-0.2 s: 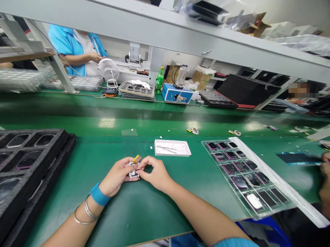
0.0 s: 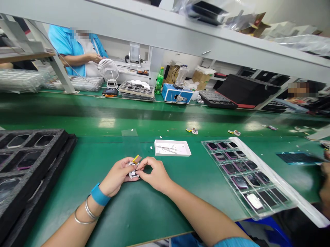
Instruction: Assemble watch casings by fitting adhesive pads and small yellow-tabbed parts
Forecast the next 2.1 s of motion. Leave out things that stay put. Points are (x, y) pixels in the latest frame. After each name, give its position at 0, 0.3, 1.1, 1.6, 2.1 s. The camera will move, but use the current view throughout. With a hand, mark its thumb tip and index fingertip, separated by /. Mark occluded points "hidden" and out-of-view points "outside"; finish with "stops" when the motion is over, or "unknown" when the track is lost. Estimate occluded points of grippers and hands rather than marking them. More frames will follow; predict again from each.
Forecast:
silver watch casing with yellow-tabbed part: (134, 171) (133, 169) (137, 170) (136, 165) (130, 165)
left hand: (141, 166)/(140, 163) (140, 165)/(139, 162) (141, 166)/(142, 162) (140, 165)/(141, 155) (135, 166)/(134, 153)
right hand: (138, 171)/(139, 170) (138, 170)/(140, 156) (141, 164)/(137, 165) (141, 169)/(140, 156) (139, 169)/(138, 153)

